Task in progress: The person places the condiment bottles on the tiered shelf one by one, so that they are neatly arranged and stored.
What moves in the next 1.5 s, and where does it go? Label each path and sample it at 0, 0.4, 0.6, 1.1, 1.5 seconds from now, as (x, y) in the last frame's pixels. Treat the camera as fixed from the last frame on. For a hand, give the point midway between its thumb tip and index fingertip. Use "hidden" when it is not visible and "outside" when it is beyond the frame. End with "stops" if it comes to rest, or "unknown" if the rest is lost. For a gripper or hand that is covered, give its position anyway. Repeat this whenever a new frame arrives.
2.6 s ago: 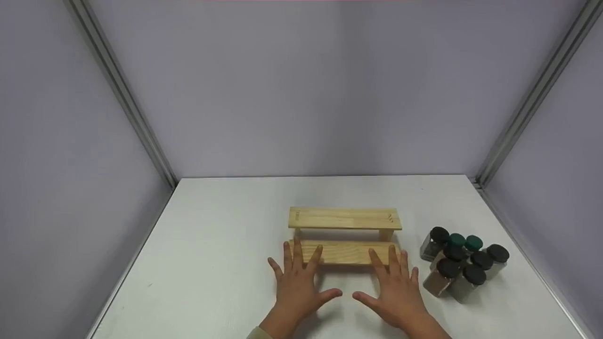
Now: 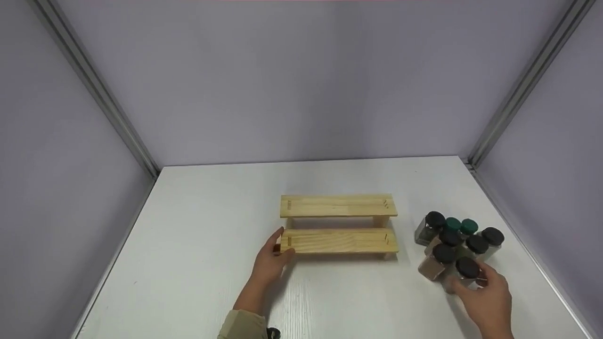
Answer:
black-capped bottle of gray spice: (462, 276) (459, 275) (459, 276) (455, 283) (440, 281)
right hand: (463, 270) (461, 274) (456, 275) (452, 281) (436, 279)

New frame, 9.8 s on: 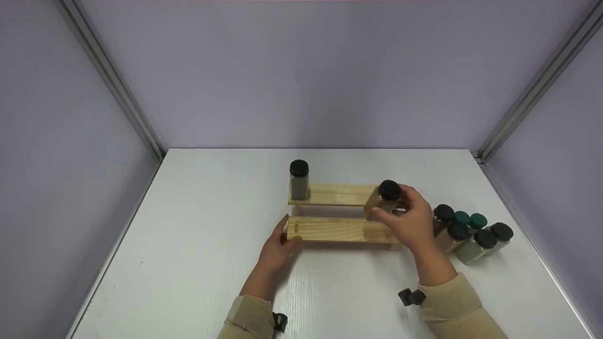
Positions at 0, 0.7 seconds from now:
black-capped bottle of brown spice: (383, 200) (348, 180)
right hand: (380, 199) (346, 176)

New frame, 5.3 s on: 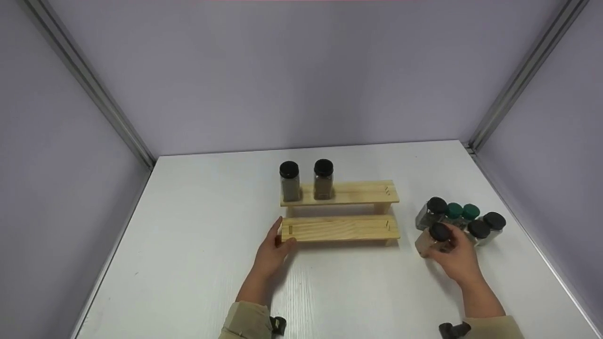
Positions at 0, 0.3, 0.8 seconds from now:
black-capped bottle of tan spice: (432, 239) (430, 241) (424, 230)
right hand: (432, 238) (430, 239) (424, 227)

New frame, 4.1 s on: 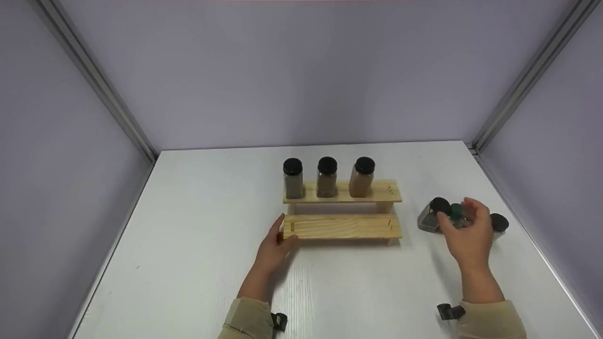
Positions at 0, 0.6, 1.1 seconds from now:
black-capped bottle of pale green spice: hidden (469, 239) (448, 245)
right hand: (452, 206) (481, 230) (458, 235)

